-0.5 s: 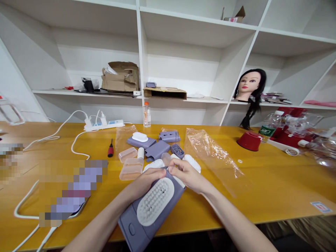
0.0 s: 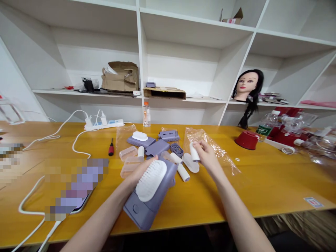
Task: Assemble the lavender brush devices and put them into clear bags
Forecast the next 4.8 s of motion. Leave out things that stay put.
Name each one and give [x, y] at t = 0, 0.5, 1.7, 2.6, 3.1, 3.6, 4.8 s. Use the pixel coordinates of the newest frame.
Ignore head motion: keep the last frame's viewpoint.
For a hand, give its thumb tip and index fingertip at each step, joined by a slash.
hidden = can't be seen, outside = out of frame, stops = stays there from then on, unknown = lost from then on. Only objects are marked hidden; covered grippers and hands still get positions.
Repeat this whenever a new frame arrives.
lavender perforated device body: [151, 195] [151, 187] [165, 168] [176, 164] [176, 164] [174, 166] [174, 170]
white oval brush head: [151, 181] [150, 174] [169, 168] [188, 160] [186, 159] [180, 160] [176, 165]
white cylindrical roller: [194, 151] [199, 164] hidden hidden hidden hidden hidden
left hand: [161, 155]/[157, 166] [157, 151]/[156, 161] [151, 151]/[157, 148] [178, 167]/[177, 150] [177, 162]/[174, 149] [170, 163]/[168, 150] [169, 166]/[172, 153]
right hand: [192, 145]/[193, 150] [196, 155]/[197, 159] [179, 187]/[170, 152] [181, 184]/[178, 149] [182, 183]/[179, 149] [181, 184]/[178, 151] [179, 187]/[177, 154]

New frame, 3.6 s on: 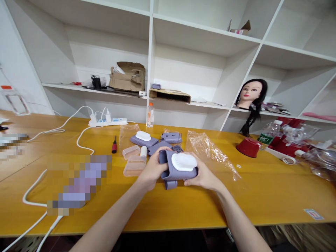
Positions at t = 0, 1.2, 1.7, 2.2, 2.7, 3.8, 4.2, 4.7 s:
lavender perforated device body: [177, 167] [177, 171] [178, 172] [177, 169] [171, 160] [144, 150] [157, 156] [162, 159]
white oval brush head: [184, 162] [180, 166] [181, 167] [182, 166] [178, 159] [200, 149] [191, 148] [192, 149]
left hand: [174, 164]/[173, 151] [173, 167]/[176, 154] [172, 170]/[175, 155] [171, 164]/[174, 155] [161, 150]/[164, 142] [130, 142]/[145, 136] [146, 143]/[161, 142] [150, 145]/[165, 145]
right hand: [183, 185]/[182, 153] [181, 189]/[181, 156] [182, 185]/[181, 156] [183, 183]/[181, 154] [175, 166]/[181, 161] [202, 154]/[204, 157] [194, 149]/[196, 151] [185, 151]/[184, 147]

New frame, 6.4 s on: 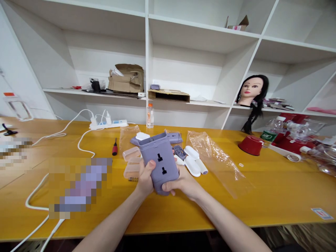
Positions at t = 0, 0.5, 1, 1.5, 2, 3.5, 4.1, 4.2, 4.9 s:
lavender perforated device body: [160, 162] [159, 161] [159, 160] [166, 150] [163, 148] [171, 146] [175, 152] [179, 154] [192, 162]
left hand: [154, 158]/[159, 148] [152, 155]/[156, 148] [154, 153]/[156, 145] [178, 167]/[169, 150] [163, 154]/[161, 146] [175, 168]/[170, 153] [178, 171]/[173, 159] [179, 174]/[175, 160] [188, 188]/[185, 172]
right hand: [162, 189]/[162, 177] [164, 190]/[161, 170] [160, 188]/[159, 168] [176, 164]/[178, 162] [173, 164]/[175, 152] [176, 161]/[175, 161] [192, 153]/[182, 147] [196, 150]/[184, 146] [203, 152]/[184, 143]

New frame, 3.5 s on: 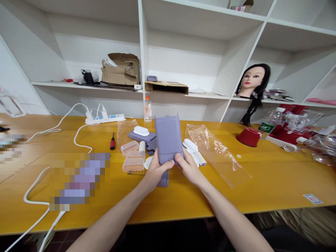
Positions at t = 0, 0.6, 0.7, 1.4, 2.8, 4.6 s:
lavender perforated device body: [170, 139] [174, 145] [177, 147] [191, 154] [183, 152] [172, 137]
left hand: [173, 160]/[169, 146] [176, 164]/[172, 151] [177, 167]/[174, 153] [187, 179]/[184, 164] [182, 177]/[177, 168] [167, 153]/[164, 143]
right hand: [175, 153]/[173, 154] [191, 145]/[180, 140] [195, 143]/[183, 139] [202, 144]/[183, 136] [184, 141]/[176, 133] [167, 159]/[169, 153]

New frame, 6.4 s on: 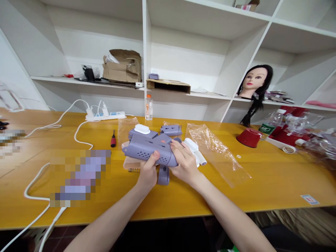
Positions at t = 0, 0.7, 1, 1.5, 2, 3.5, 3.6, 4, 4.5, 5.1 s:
lavender perforated device body: [150, 150] [149, 148] [149, 146] [154, 142] [163, 137] [171, 147] [171, 147] [163, 149] [163, 148] [176, 140]
left hand: [158, 149]/[158, 139] [162, 150]/[160, 140] [162, 148]/[156, 136] [168, 149]/[163, 139] [158, 142]/[162, 138] unknown
right hand: [171, 158]/[167, 147] [171, 159]/[167, 147] [170, 158]/[167, 147] [171, 154]/[171, 144] [176, 151]/[179, 138] [167, 170]/[167, 161] [169, 169]/[167, 157] [165, 171]/[164, 160] [166, 173]/[164, 158] [175, 157]/[174, 155]

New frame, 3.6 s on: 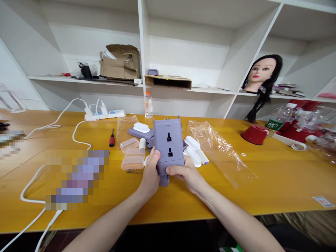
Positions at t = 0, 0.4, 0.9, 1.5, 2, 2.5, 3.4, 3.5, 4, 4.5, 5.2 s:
lavender perforated device body: [170, 146] [161, 149] [161, 148] [175, 139] [185, 150] [190, 153] [195, 154] stops
left hand: [157, 150]/[163, 145] [161, 142]/[163, 142] [160, 144]/[159, 141] [175, 161]/[173, 146] [178, 171]/[175, 153] [181, 175]/[178, 160] [181, 167]/[177, 155] [180, 167]/[177, 154] [179, 167]/[180, 154] [181, 170]/[181, 158] [178, 166]/[179, 156]
right hand: [167, 171]/[165, 158] [163, 174]/[162, 161] [163, 175]/[162, 158] [173, 158]/[173, 156] [202, 145]/[193, 141] [212, 143]/[202, 142] [192, 148]/[198, 140] [190, 146]/[197, 141] [192, 152]/[198, 144] [196, 147]/[200, 143] [179, 155]/[202, 143]

